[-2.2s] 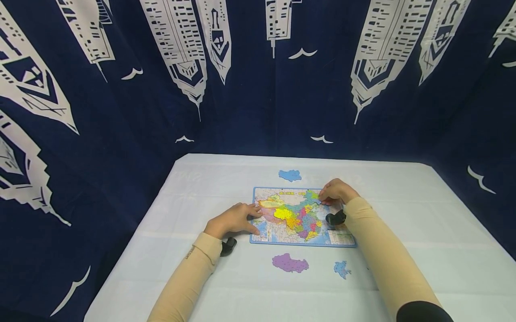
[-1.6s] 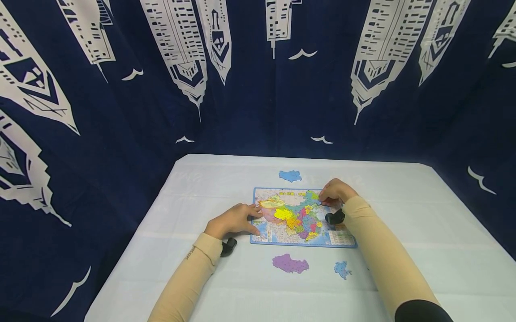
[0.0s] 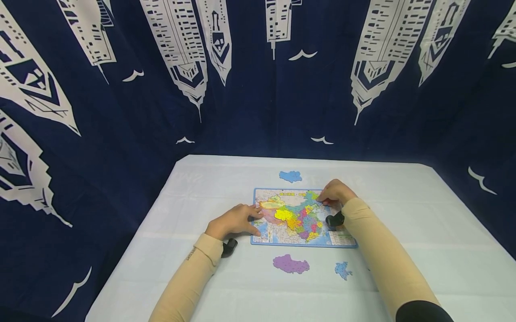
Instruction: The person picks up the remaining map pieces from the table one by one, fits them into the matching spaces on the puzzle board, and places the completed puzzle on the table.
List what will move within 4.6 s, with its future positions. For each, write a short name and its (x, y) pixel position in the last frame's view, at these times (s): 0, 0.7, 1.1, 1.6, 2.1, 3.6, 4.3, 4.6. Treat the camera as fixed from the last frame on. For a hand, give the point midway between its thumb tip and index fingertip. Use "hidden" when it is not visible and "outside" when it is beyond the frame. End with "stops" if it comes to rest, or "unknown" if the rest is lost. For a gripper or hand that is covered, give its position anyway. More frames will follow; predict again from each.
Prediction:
right hand: (325, 200) (325, 201) (325, 200) (325, 200) (331, 199) (367, 227) (370, 233) (370, 234)

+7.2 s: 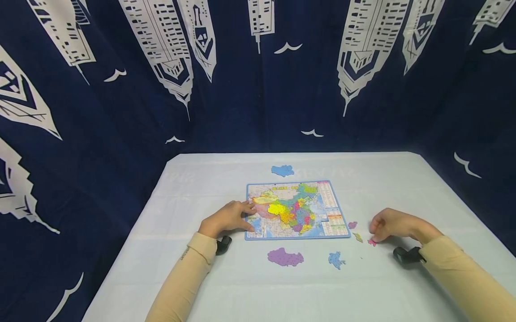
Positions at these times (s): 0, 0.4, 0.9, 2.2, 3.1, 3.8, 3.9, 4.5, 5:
small pink map piece: (373, 241) (372, 242) (372, 241) (371, 240) (360, 232) (345, 218) (341, 216) (331, 210) (324, 205)
right hand: (379, 237) (382, 239) (381, 241) (379, 239) (368, 230) (352, 216) (349, 215) (339, 208) (333, 203)

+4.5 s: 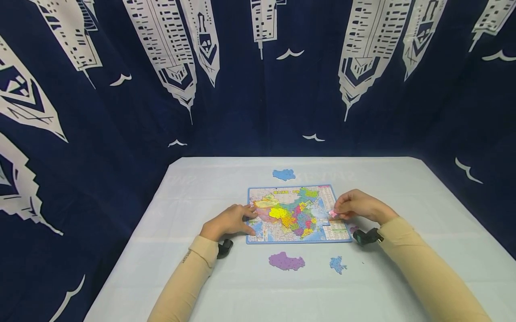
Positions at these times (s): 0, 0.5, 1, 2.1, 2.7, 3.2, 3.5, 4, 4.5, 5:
small pink map piece: (332, 214) (326, 209) (320, 204) (312, 201) stops
right hand: (341, 212) (334, 207) (327, 203) (318, 198) (316, 198) stops

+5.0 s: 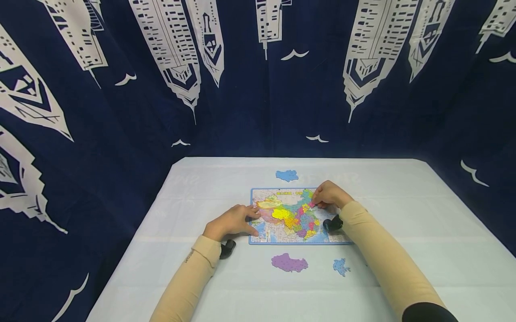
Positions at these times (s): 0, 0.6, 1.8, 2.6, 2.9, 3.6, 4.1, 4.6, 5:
right hand: (318, 203) (318, 203) (318, 203) (319, 203) (319, 202) (322, 205) (325, 214) (333, 229) (339, 242)

